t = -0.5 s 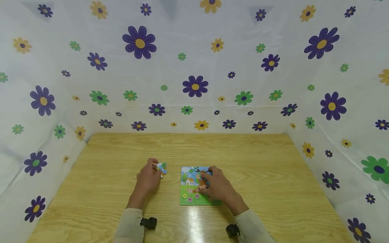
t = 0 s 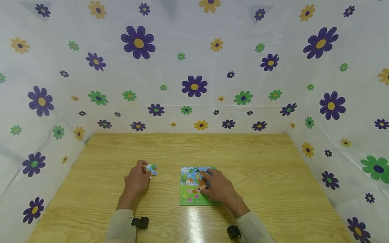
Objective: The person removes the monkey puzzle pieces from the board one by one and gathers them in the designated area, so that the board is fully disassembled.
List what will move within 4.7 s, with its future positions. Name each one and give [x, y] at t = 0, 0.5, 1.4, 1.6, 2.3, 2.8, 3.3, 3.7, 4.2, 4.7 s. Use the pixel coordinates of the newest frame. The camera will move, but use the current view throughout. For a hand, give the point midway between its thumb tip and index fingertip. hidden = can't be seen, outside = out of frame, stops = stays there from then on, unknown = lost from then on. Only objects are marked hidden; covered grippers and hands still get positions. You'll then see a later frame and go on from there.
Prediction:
left hand: [151, 166] [146, 167] [169, 164] [173, 165] [189, 172] [195, 174] [196, 174] [196, 174] [197, 170] [196, 168]

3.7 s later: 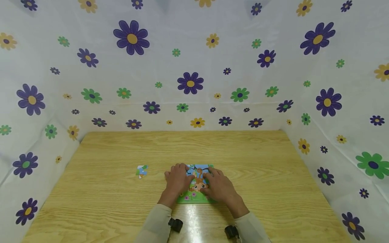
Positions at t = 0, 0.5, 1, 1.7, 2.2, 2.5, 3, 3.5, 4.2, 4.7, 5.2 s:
branch and monkey tail puzzle piece: [196, 169] [195, 169] [194, 169] [179, 167] [168, 168] [164, 168] [159, 168] stops
left hand: [193, 172] [194, 167] [192, 166] [177, 163] [167, 164] [163, 164] [158, 164] [159, 163] [186, 169] [199, 172] [205, 174]

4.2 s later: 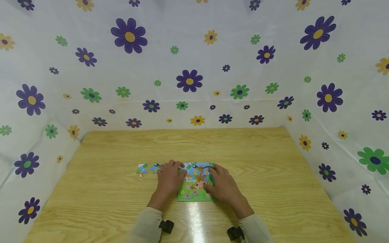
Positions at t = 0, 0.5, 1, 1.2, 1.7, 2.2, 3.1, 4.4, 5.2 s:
curved branch corner puzzle piece: [208, 168] [208, 168] [208, 168] [208, 168] [208, 169] [208, 169] [190, 168] [173, 167] [174, 166]
left hand: [187, 167] [199, 170] [206, 171] [206, 172] [206, 171] [206, 169] [189, 168] [173, 164] [187, 178]

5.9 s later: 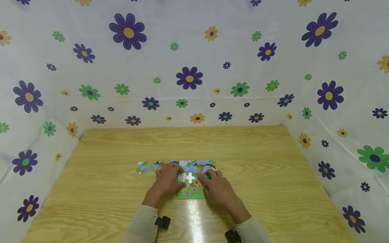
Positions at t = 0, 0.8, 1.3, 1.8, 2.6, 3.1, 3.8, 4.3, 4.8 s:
house picture puzzle piece: [187, 178] [187, 177] [174, 178] [157, 179] [140, 180] stops
left hand: [187, 176] [184, 176] [172, 178] [156, 177] [138, 180] [145, 174] [182, 179] [195, 176] [196, 176]

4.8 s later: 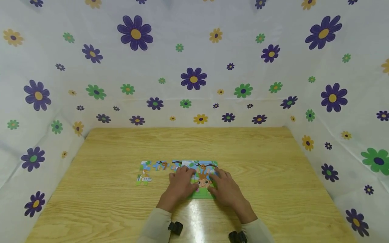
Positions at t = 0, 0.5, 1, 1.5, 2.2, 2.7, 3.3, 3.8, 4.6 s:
monkey face puzzle piece: [201, 179] [201, 179] [201, 178] [192, 179] [169, 176] [160, 179] stops
left hand: [199, 176] [199, 176] [200, 175] [191, 175] [169, 174] [159, 177] [165, 173] [191, 175] [211, 177]

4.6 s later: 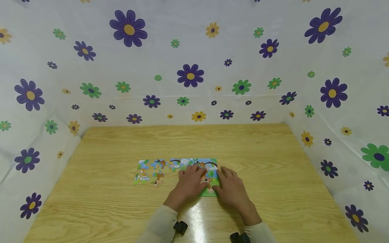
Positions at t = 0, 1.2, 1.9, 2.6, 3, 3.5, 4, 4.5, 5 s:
monkey ear and tree puzzle piece: [210, 176] [209, 176] [195, 175] [174, 175] [173, 177] [173, 177] hidden hidden hidden
left hand: [209, 175] [211, 174] [196, 173] [177, 174] [172, 175] [173, 176] [191, 182] stops
right hand: [215, 176] [215, 177] [215, 176] [215, 176] [215, 177] [215, 176] [215, 177] [208, 183] [206, 185]

